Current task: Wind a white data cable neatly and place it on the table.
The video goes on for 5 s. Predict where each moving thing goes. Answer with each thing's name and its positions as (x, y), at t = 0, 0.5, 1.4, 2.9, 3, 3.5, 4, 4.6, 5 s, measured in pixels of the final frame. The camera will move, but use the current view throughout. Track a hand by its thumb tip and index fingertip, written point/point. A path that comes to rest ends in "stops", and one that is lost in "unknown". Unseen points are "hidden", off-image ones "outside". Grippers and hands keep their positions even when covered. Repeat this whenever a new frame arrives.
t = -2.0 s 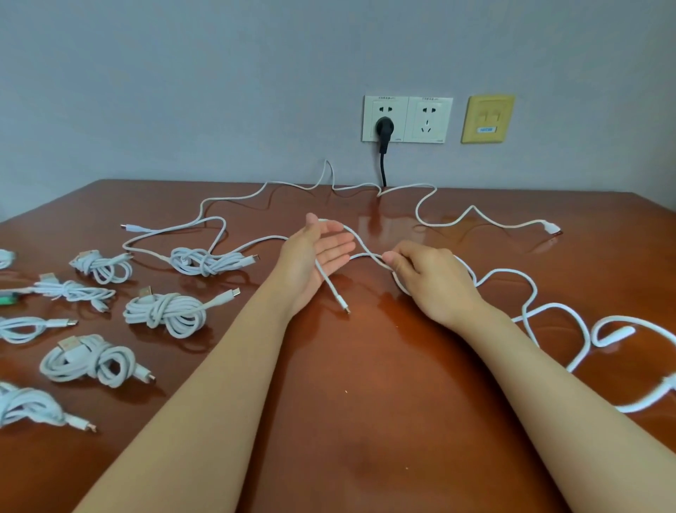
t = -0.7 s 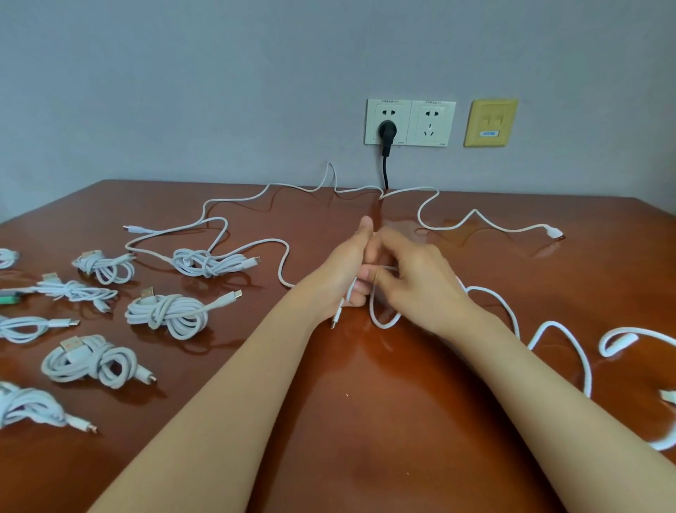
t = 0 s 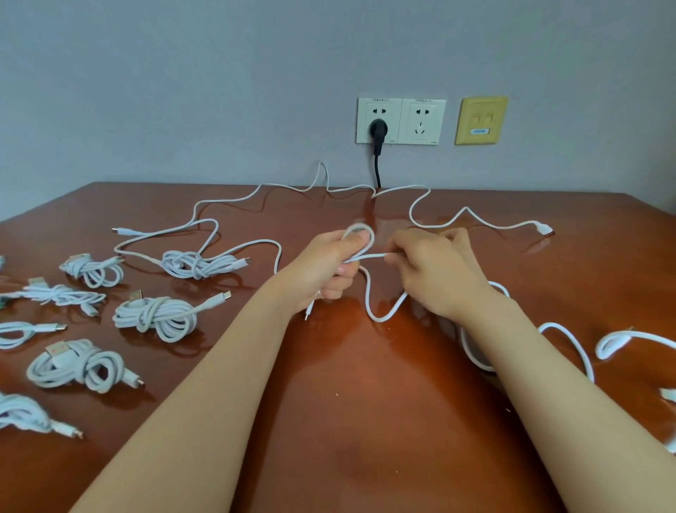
white data cable with slim plug: (368, 255) (366, 256) (368, 215) (366, 258) (367, 259) (366, 239) (366, 228) (362, 224) (335, 227)
left hand: (368, 233)/(364, 249) (380, 263)/(372, 281) (340, 216)/(349, 255) (370, 233)/(360, 276) (372, 234)/(360, 277) (371, 229)/(375, 265) (379, 220)/(384, 250) (370, 221)/(387, 235) (331, 215)/(349, 230)
right hand: (388, 242)/(386, 246) (388, 246)/(391, 259) (372, 232)/(369, 244) (385, 250)/(380, 204) (384, 246)/(373, 241) (392, 222)/(396, 240) (374, 225)/(381, 274) (376, 234)/(369, 263) (354, 267)/(363, 280)

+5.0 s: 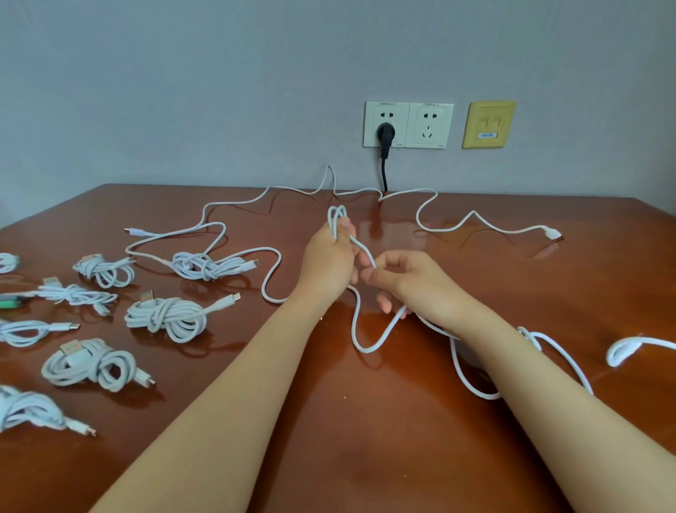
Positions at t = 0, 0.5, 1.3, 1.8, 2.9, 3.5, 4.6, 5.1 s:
white data cable with slim plug: (343, 231) (322, 269) (354, 284) (362, 284) (371, 229) (326, 238) (350, 273) (367, 281)
left hand: (339, 218)/(357, 233) (308, 240)/(311, 234) (363, 211)/(367, 273) (402, 258)/(391, 289) (375, 218)/(382, 226) (325, 224)/(342, 244) (345, 204)/(365, 261) (413, 250)/(387, 283)
right hand: (361, 270)/(370, 283) (359, 267)/(377, 281) (369, 253)/(372, 233) (392, 253)/(374, 261) (380, 240)/(379, 244) (362, 261)/(365, 276) (356, 263)/(354, 274) (384, 261)/(393, 258)

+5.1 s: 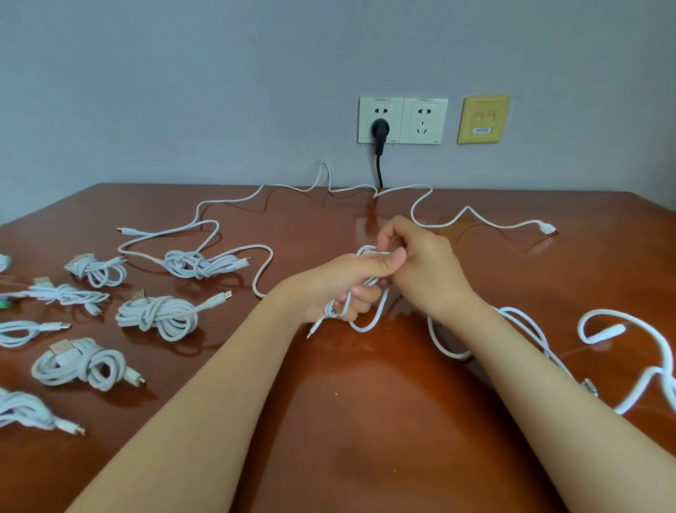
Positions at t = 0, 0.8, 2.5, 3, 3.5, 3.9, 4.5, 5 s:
white data cable with slim plug: (359, 277) (330, 237) (362, 267) (362, 288) (376, 279) (393, 272) (419, 252) (404, 227)
left hand: (404, 246)/(379, 280) (352, 217)/(359, 238) unknown
right hand: (377, 257)/(385, 255) (389, 236)/(390, 256) (371, 240)/(374, 238) (371, 217)/(395, 265) (384, 206)/(420, 245) (407, 223)/(419, 266) (439, 221)/(433, 256) (396, 246)/(400, 258)

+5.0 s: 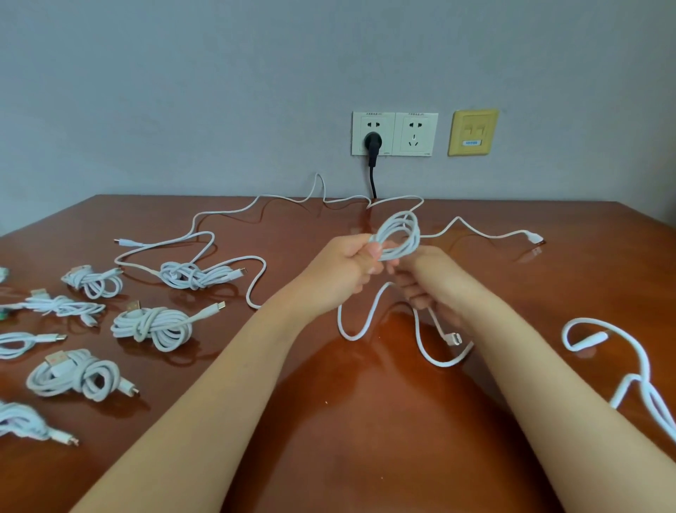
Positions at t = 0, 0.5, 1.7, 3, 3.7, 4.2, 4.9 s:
white data cable with slim plug: (393, 238) (357, 238) (395, 279) (355, 253) (397, 286) (377, 238) (348, 222)
left hand: (376, 240)/(398, 259) (342, 235)/(344, 232) (387, 257)/(374, 274) (358, 258)/(362, 259) (392, 276)/(379, 284) (369, 237)/(367, 239) (341, 220)/(352, 224)
right hand: (387, 257)/(390, 269) (349, 272)/(345, 275) (374, 242)/(379, 253) (362, 255)/(362, 266) (381, 267)/(384, 271) (373, 251)/(371, 260) (357, 249)/(342, 234)

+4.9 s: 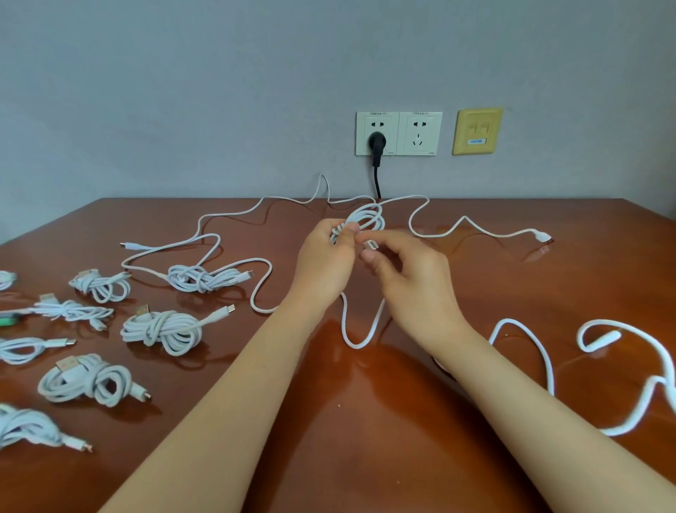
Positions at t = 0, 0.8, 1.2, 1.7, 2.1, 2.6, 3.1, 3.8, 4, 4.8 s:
white data cable with slim plug: (357, 223) (386, 238) (382, 230) (387, 256) (369, 262) (340, 283) (297, 315) (310, 274) (296, 271) (273, 270)
thick white data cable: (499, 323) (499, 323) (499, 323) (499, 323) (499, 323) (499, 323) (445, 325) (464, 314) (487, 325) (497, 302)
left hand: (349, 222)/(360, 225) (390, 250)/(402, 229) (392, 240)/(396, 221) (400, 237)/(402, 232) (375, 236)/(372, 228) (330, 251)/(339, 246) (281, 292)/(285, 279) (297, 291)/(310, 270) (315, 281)/(327, 269) (328, 270)/(327, 238)
right hand: (366, 250)/(351, 235) (390, 237)/(405, 246) (384, 234)/(376, 236) (401, 222)/(384, 243) (376, 239)/(357, 245) (332, 259)/(332, 268) (335, 316)/(333, 288) (342, 296)/(345, 271) (352, 292)/(364, 284) (403, 287)/(387, 238)

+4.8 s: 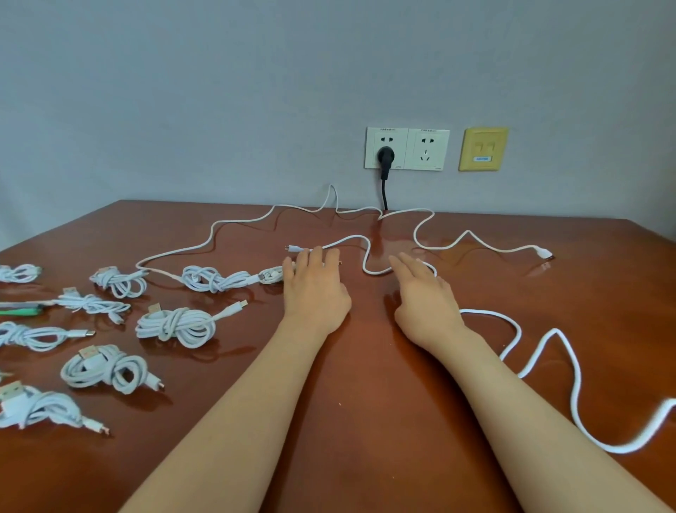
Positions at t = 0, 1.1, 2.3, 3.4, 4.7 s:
white data cable with slim plug: (281, 274) (297, 271) (301, 282) stops
thick white data cable: (496, 314) (496, 312) (489, 311) (443, 302) (432, 345)
left hand: (333, 276)/(334, 246) (353, 280)/(353, 267) (350, 274)/(349, 242) (360, 240)/(372, 263) (373, 228)/(400, 307)
right hand: (405, 296)/(391, 248) (369, 290)/(381, 259) (438, 266)/(453, 264) (358, 268)/(374, 277) (371, 256)/(369, 277)

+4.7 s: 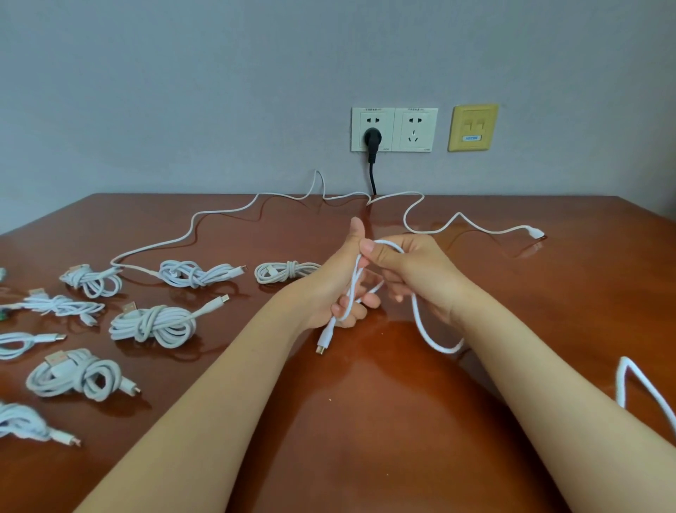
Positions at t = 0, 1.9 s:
thick white data cable: (425, 333) (413, 325)
left hand: (360, 213)/(391, 295) (372, 257)/(377, 280)
right hand: (359, 243)/(357, 265) (374, 261)/(376, 241)

